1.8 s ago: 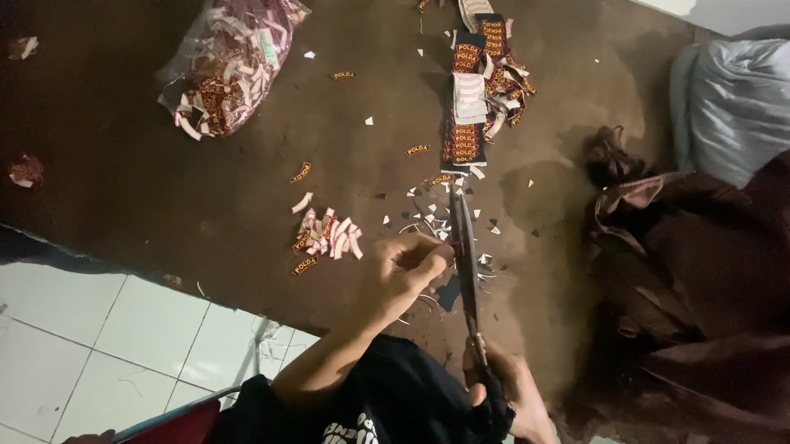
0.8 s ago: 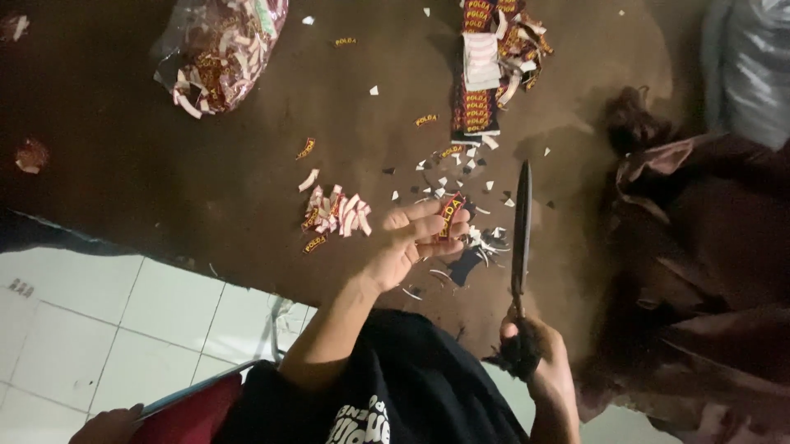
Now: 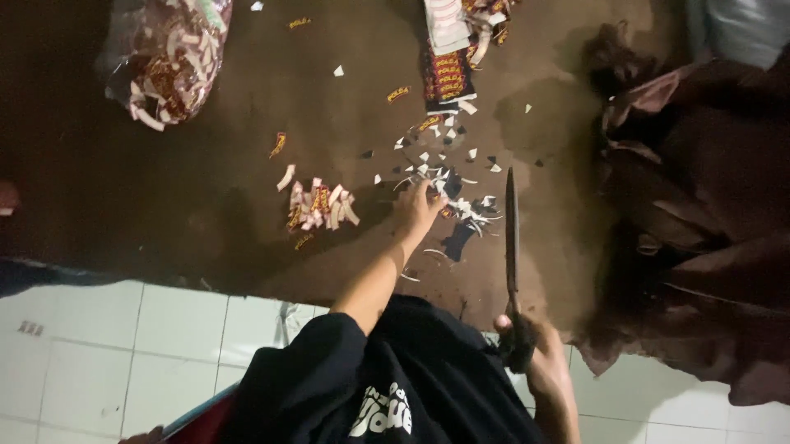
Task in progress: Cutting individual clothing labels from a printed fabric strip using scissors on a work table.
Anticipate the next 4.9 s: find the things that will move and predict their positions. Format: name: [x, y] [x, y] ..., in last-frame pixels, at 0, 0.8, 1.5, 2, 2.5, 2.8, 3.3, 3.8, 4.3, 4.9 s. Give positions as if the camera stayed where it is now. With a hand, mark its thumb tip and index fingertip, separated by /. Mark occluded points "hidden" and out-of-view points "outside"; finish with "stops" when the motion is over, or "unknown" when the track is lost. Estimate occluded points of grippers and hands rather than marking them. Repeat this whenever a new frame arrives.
large black-handled scissors: [512, 281] [508, 260] [522, 232] [567, 209] [644, 169] [590, 222] [487, 285] [490, 284] [490, 279] [497, 269]
small curved POLDA label: [433, 192] [443, 172] [416, 151] [486, 193] [500, 238] [460, 209] [457, 207] [450, 209] [445, 208] [439, 213]
left hand: [446, 197]/[430, 182] [435, 167]/[431, 147] [414, 163]/[435, 160] [471, 224]/[477, 211] [486, 268]/[496, 224] [454, 222]/[461, 220] [453, 216]/[462, 210] [446, 218]/[457, 208] [445, 213]/[457, 210] [438, 192]/[444, 178]
right hand: [499, 316]/[507, 341] [493, 290]/[500, 314] [499, 278]/[506, 298] [536, 277]/[506, 268] [509, 245]/[531, 259] [546, 355]/[522, 316] [497, 361]/[496, 348] [493, 355]/[505, 347] [482, 341]/[502, 342] [487, 320]/[506, 334]

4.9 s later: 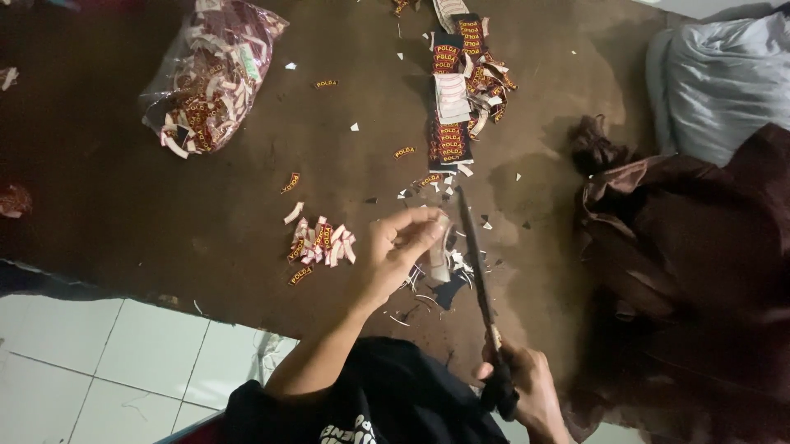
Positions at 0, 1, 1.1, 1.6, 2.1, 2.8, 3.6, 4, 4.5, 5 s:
large black-handled scissors: [486, 311] [471, 315] [472, 315] [472, 315] [471, 315] [474, 310] [471, 312] [466, 315] [469, 311] [472, 311]
small curved POLDA label: [439, 250] [430, 222] [429, 222] [430, 226] [429, 227] [428, 226] [412, 195] [437, 215] [443, 217] [444, 219]
left hand: [440, 232]/[446, 221] [431, 238]/[431, 216] [432, 238]/[434, 220] [437, 244]/[435, 234] [438, 248]/[438, 235] [443, 244]/[445, 232] [421, 217]/[415, 186] [436, 231]/[429, 202] [438, 241]/[433, 210] [439, 242]/[438, 213]
right hand: [474, 359]/[492, 376] [466, 373]/[479, 376] [467, 371]/[480, 376] [470, 379]/[483, 377] [471, 376]/[479, 374] [465, 362]/[478, 371] [468, 368]/[469, 373] [466, 371]/[475, 373] [469, 369]/[478, 371] [466, 361]/[477, 366]

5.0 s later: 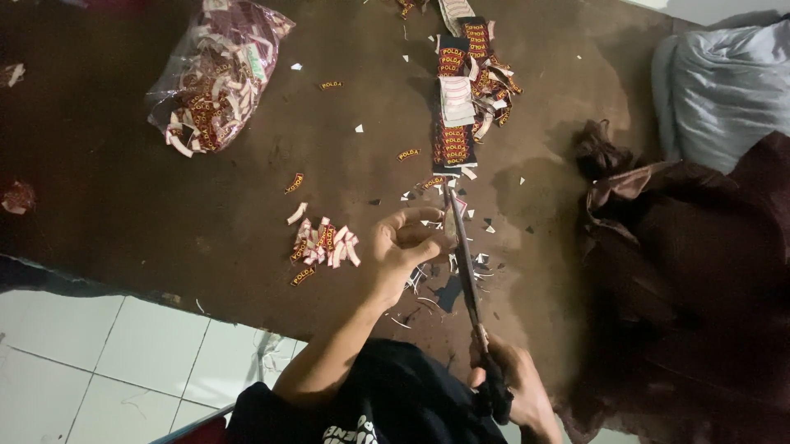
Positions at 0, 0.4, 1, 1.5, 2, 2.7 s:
small curved POLDA label: [449, 222] [455, 226] [455, 237] [461, 244] [464, 247] [474, 257]
left hand: [444, 245]/[443, 216] [451, 250]/[444, 230] [457, 254]/[462, 240] [454, 246]/[459, 242] [456, 248]/[465, 238] [462, 247]/[470, 236]

